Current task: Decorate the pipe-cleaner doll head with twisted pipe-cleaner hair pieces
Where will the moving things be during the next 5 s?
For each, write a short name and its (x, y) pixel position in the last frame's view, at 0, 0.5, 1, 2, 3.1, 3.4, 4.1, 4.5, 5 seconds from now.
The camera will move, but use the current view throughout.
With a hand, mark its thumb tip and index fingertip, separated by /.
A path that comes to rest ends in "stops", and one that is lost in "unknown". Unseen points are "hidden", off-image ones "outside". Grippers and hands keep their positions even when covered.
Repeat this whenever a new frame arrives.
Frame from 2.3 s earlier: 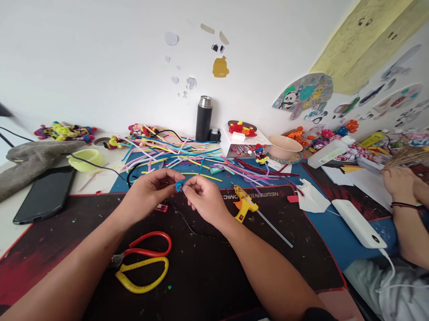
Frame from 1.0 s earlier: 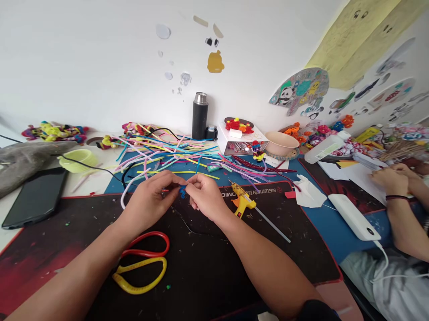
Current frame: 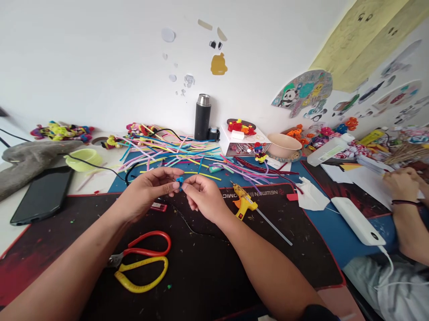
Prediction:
left hand: (185, 185)/(182, 176) (180, 183)/(175, 179) (185, 181)/(181, 182) (176, 180)/(175, 181) (180, 180)/(179, 184) (180, 181)/(178, 185) (177, 183)/(179, 176) stops
right hand: (180, 184)/(184, 188) (178, 185)/(181, 189) (177, 190)/(178, 189) (180, 184)/(183, 183) (179, 183)/(183, 187) (177, 186)/(181, 187) (185, 179)/(188, 184) (186, 179)/(193, 184) (187, 177)/(198, 184)

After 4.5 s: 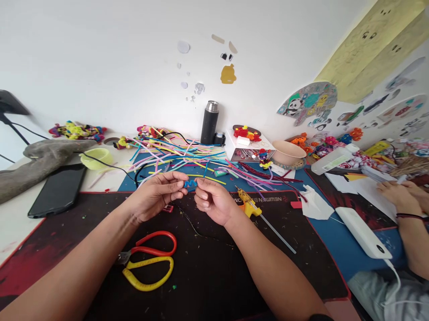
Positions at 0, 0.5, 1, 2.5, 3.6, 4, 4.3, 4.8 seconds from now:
left hand: (186, 187)/(185, 178) (187, 186)/(186, 177) (188, 186)/(187, 178) (194, 187)/(192, 175) (192, 184)/(191, 180) stops

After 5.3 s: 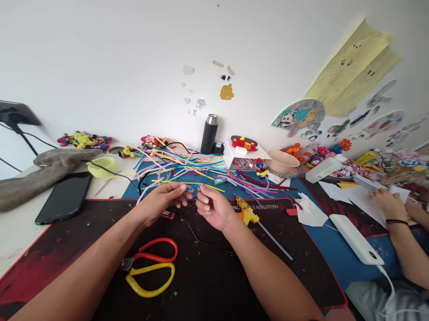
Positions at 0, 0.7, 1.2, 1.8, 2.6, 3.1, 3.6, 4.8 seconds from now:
small doll head with blue pipe-cleaner hair: (192, 191) (192, 192) (192, 191) (192, 190) (192, 191) (187, 188) (187, 193) (182, 193)
left hand: (192, 185)/(191, 195) (192, 187)/(188, 196) (193, 186)/(190, 195) (192, 187)/(187, 195) (193, 189)/(189, 196) (188, 182)/(188, 193) (190, 186)/(185, 198) (186, 187)/(183, 190)
right hand: (200, 185)/(205, 193) (198, 185)/(200, 191) (196, 189)/(197, 193) (196, 189)/(198, 194) (195, 190)/(198, 194) (200, 184)/(200, 189) (192, 194)/(189, 199) (244, 218)/(246, 234)

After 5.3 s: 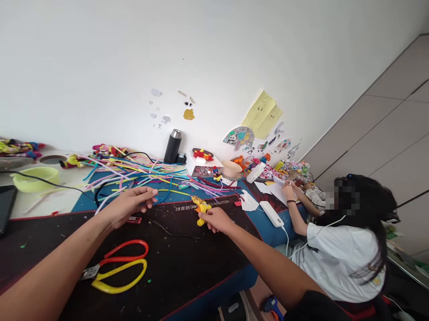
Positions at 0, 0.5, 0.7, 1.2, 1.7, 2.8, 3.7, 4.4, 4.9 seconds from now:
small doll head with blue pipe-cleaner hair: (154, 197) (155, 199) (154, 199) (153, 194) (151, 192) (155, 187) stops
yellow hot glue gun: (202, 207) (200, 208) (199, 206) (195, 196) (184, 180) (179, 185) stops
left hand: (162, 196)/(155, 199) (162, 198)/(156, 201) (162, 196)/(155, 201) (159, 189)/(153, 196) (154, 185)/(148, 192) (158, 183)/(150, 190) stops
right hand: (198, 213)/(206, 223) (193, 217)/(204, 222) (196, 216)/(203, 220) (193, 201)/(192, 206) (183, 184)/(181, 190) (179, 186)/(173, 202) (176, 190)/(179, 209) stops

